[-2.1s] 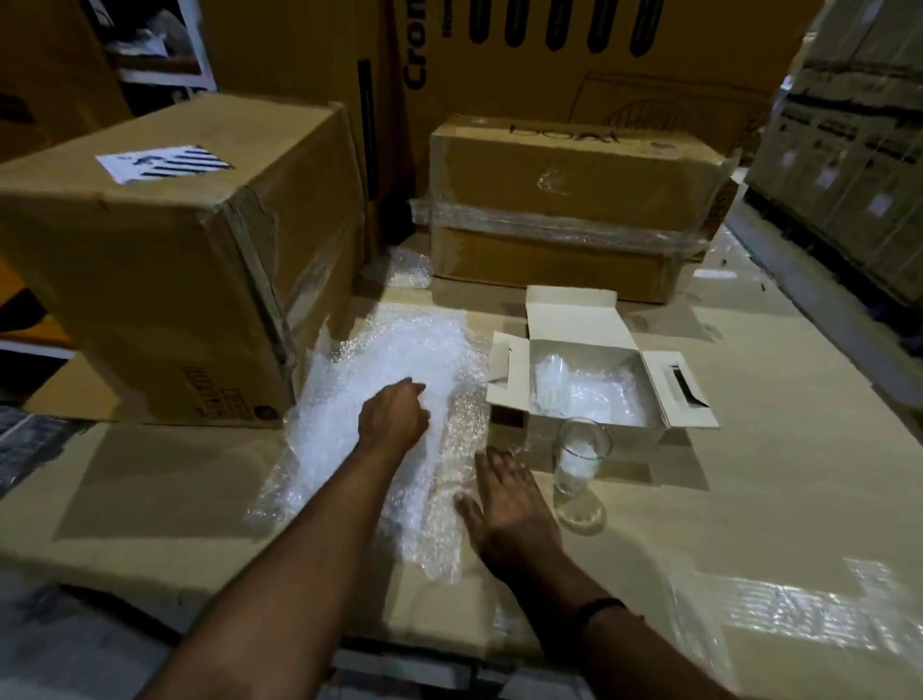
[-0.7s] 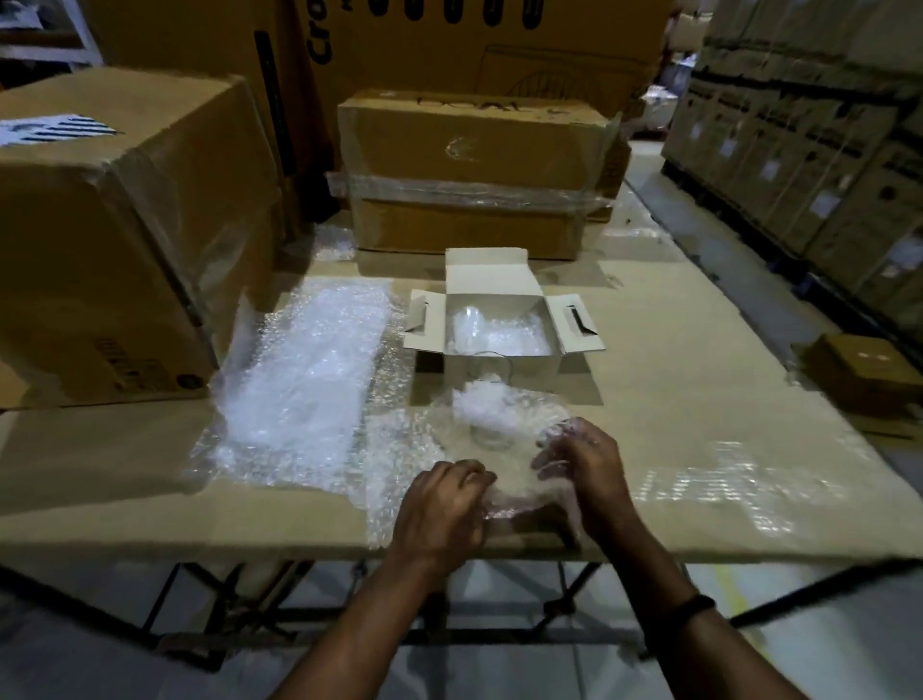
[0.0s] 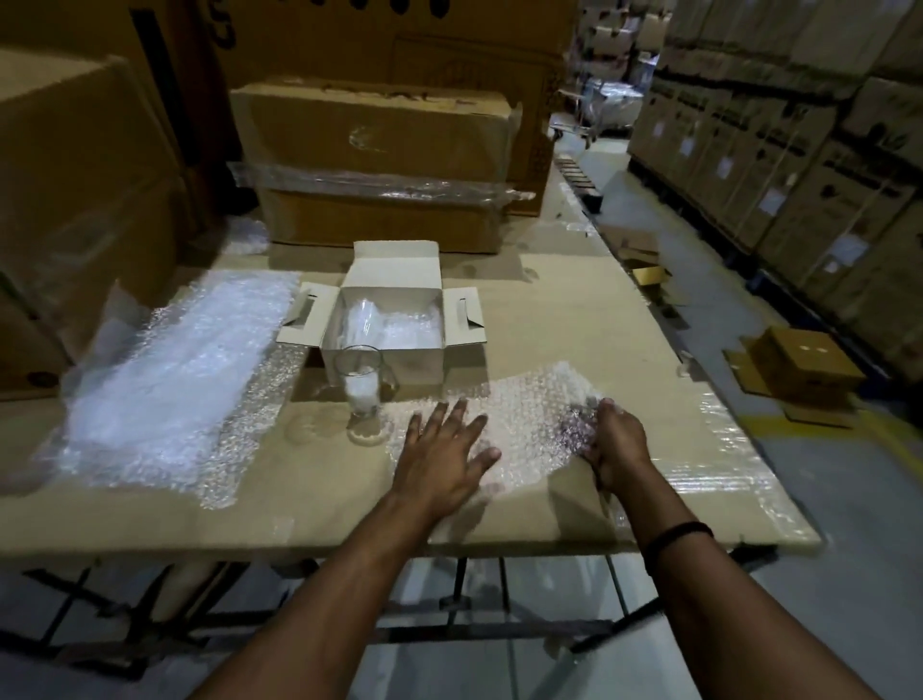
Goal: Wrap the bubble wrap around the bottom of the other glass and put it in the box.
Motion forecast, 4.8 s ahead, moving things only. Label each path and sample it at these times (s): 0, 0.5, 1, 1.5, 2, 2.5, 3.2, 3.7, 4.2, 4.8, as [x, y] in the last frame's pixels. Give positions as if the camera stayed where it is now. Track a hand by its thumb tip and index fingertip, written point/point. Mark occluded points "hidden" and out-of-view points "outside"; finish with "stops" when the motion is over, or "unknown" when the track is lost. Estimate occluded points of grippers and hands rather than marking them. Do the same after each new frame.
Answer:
small bubble wrap sheet: [505, 429] [468, 425] [456, 444] [433, 422] [440, 434] [425, 426] [433, 398] [352, 364] [345, 368] [352, 372]
left hand: [494, 449]/[483, 412] [400, 439]/[404, 415] [426, 457]/[431, 428] [420, 456]/[416, 417] [419, 459]/[430, 438] [423, 455]/[428, 427] [372, 413]/[344, 384] [377, 404]/[368, 376] [374, 405]/[365, 387] [365, 398]/[366, 384]
right hand: [603, 404]/[583, 404] [442, 435]/[434, 409] [493, 446]/[521, 437] [458, 479]/[451, 451] [469, 440]/[477, 421] [454, 459]/[452, 442] [448, 403]/[443, 399] [374, 358]/[372, 342] [350, 343]/[367, 348] [374, 371]/[347, 352]

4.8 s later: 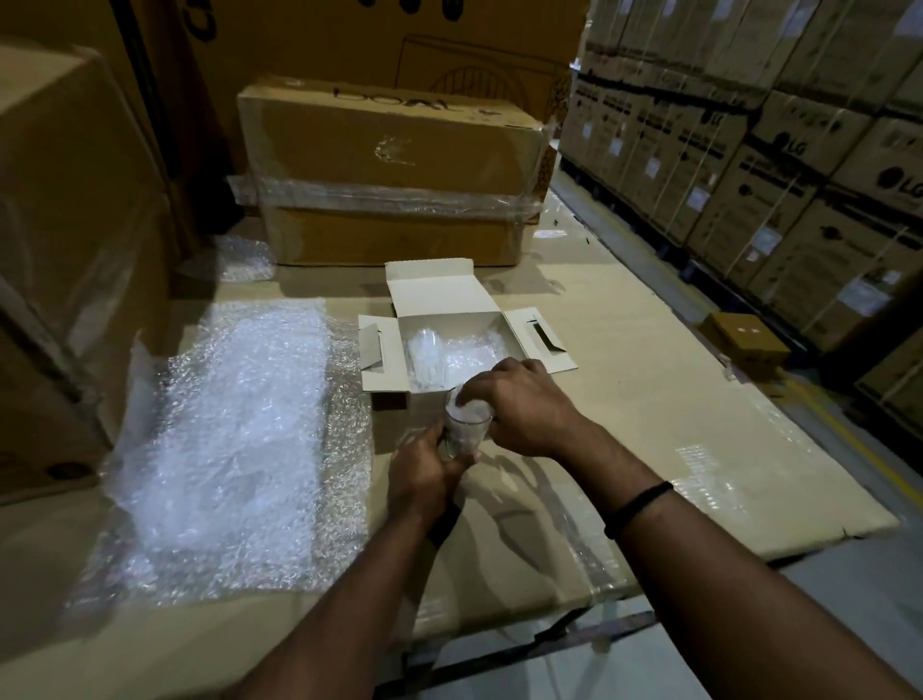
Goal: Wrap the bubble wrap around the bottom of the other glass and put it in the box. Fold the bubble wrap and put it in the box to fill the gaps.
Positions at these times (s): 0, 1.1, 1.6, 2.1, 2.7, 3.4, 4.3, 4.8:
clear drinking glass: [464, 427] [464, 419] [492, 350] [482, 364] [489, 368] hidden [485, 363] [485, 363]
small bubble wrap sheet: [467, 419] [466, 409] [492, 347] [483, 360] [491, 365] hidden hidden hidden
left hand: [482, 445]/[458, 425] [480, 450]/[460, 426] [443, 420]/[412, 383] [442, 420]/[413, 379] [439, 424]/[413, 379] [433, 422]/[412, 373] [321, 420]/[313, 398] [266, 429]/[280, 414]
right hand: [496, 416]/[454, 397] [455, 428]/[469, 390] [518, 354]/[479, 322] [490, 365]/[478, 351] [485, 365]/[481, 347] [436, 388]/[432, 335] [415, 418]/[412, 402] [369, 471]/[368, 453]

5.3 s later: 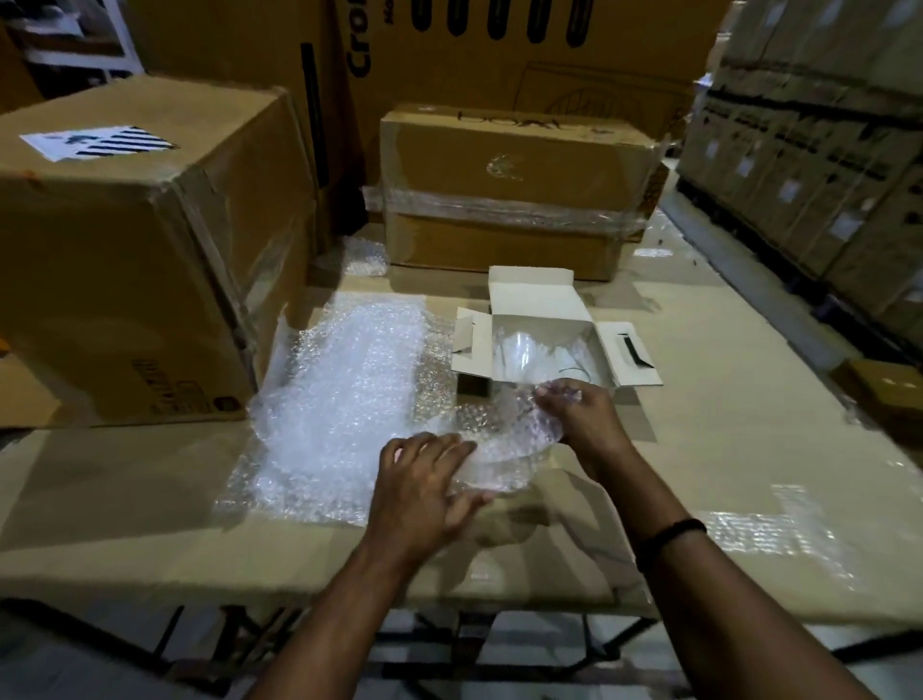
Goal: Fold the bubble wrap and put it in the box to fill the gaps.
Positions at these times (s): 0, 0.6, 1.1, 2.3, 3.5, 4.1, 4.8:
bubble wrap sheet: [490, 436] [621, 459] [666, 471] [612, 482] [607, 497] [666, 490] [649, 494]
left hand: [481, 485]/[470, 446] [610, 485]/[604, 457] [652, 554]/[647, 489] [589, 480]/[560, 437] [594, 480]/[590, 448] [632, 481]/[655, 393] [579, 481]/[596, 470]
right hand: [537, 396]/[533, 399] [701, 433]/[700, 452] [749, 409]/[756, 434] [676, 443]/[661, 423] [658, 500]/[668, 498] [716, 473]/[689, 446] [720, 536]/[695, 515]

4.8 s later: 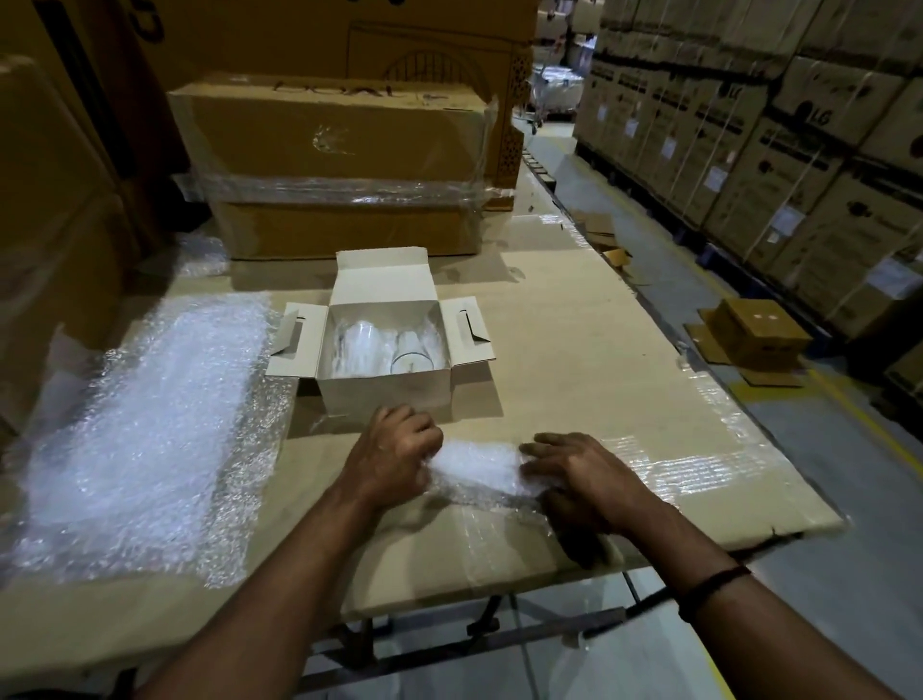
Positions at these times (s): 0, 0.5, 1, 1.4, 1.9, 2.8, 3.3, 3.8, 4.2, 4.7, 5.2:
bubble wrap sheet: [483, 472] [473, 480] [475, 483] [429, 423] [383, 300] [384, 327] stops
bubble wrap sheet: hidden hidden hidden hidden hidden hidden hidden hidden hidden [196, 428] [224, 432]
left hand: [413, 472]/[425, 458] [458, 473]/[470, 443] [443, 483]/[445, 429] [359, 425]/[365, 404] [316, 316]/[315, 310] [349, 323]/[359, 321] [340, 324]/[347, 325] [358, 298]/[367, 310] [336, 311]/[350, 302] [209, 427]/[205, 421] [203, 434]/[217, 428]
right hand: [546, 502]/[527, 485] [493, 506]/[492, 450] [516, 516]/[520, 473] [485, 431]/[477, 417] [432, 294]/[433, 285] [415, 327]/[391, 318] [436, 317]/[428, 318] [419, 309]/[400, 306] [440, 320]/[422, 315] [269, 451]/[273, 424] [270, 384]/[277, 416]

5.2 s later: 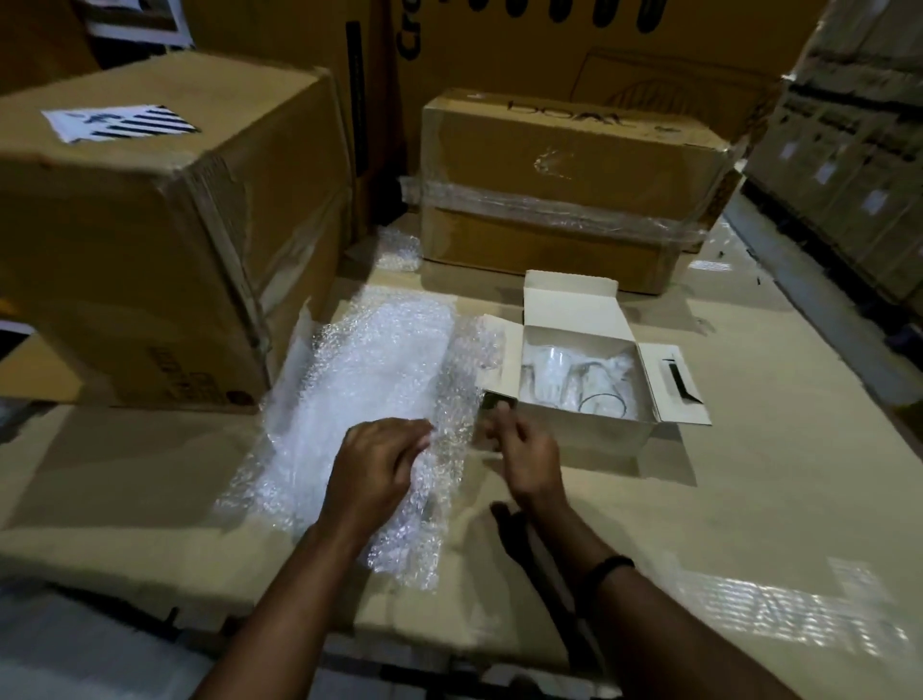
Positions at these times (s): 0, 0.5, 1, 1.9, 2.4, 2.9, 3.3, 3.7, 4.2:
bubble wrap sheet: [433, 433] [505, 475] [660, 523] [561, 538] [548, 543] [542, 551] [548, 546] [580, 548] [617, 438]
left hand: [426, 434]/[432, 430] [492, 514]/[488, 492] [592, 531]/[609, 486] [527, 504]/[525, 477] [515, 459]/[518, 457] [534, 461]/[536, 428] [547, 512]/[545, 474] [552, 508]/[558, 434] [530, 439]/[557, 402]
right hand: [495, 402]/[481, 431] [581, 441]/[568, 419] [787, 530]/[757, 503] [613, 594]/[586, 520] [574, 646]/[569, 534] [577, 608]/[574, 525] [588, 552]/[616, 495] [639, 526]/[648, 528] [713, 448]/[697, 422]

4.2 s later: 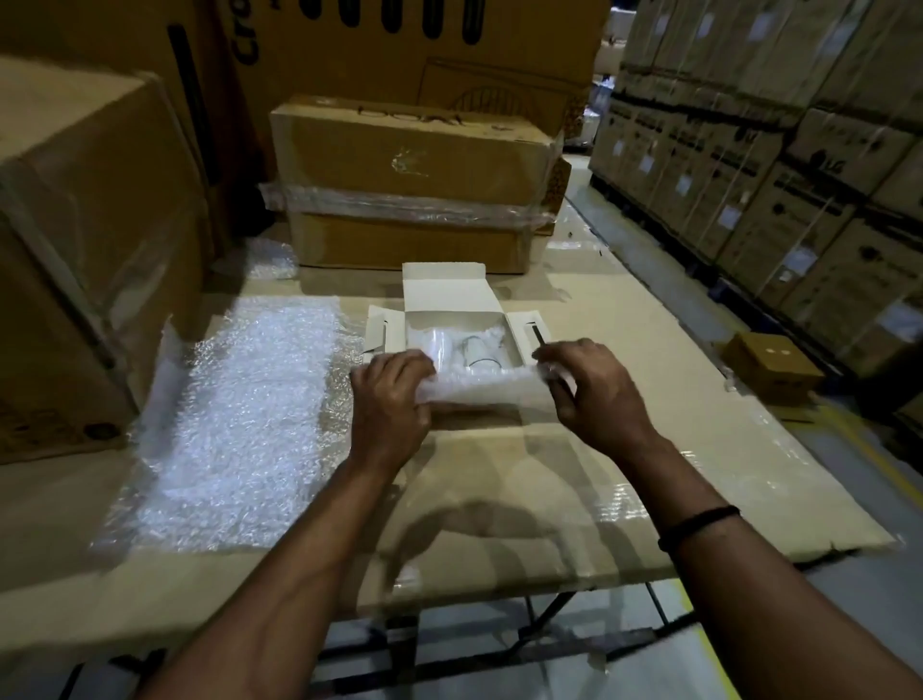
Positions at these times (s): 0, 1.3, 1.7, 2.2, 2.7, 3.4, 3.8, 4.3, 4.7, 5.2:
bubble wrap sheet: [487, 387] [476, 455] [471, 452] [474, 457] [477, 356] [469, 371] [475, 374] [468, 374] [476, 376] [467, 376]
left hand: [417, 404]/[432, 365] [431, 456]/[434, 437] [439, 458]/[429, 424] [446, 479]/[435, 436] [410, 371]/[427, 345] [441, 368]/[445, 376] [454, 384]/[474, 378] [432, 381]/[439, 384] [448, 385]/[467, 381] [439, 386]/[434, 372]
right hand: [557, 377]/[543, 359] [519, 468]/[512, 430] [517, 452]/[510, 431] [527, 480]/[517, 433] [526, 359]/[516, 339] [523, 359]/[492, 367] [522, 360]/[502, 342] [516, 350]/[491, 360] [512, 360]/[495, 371] [524, 358]/[497, 370]

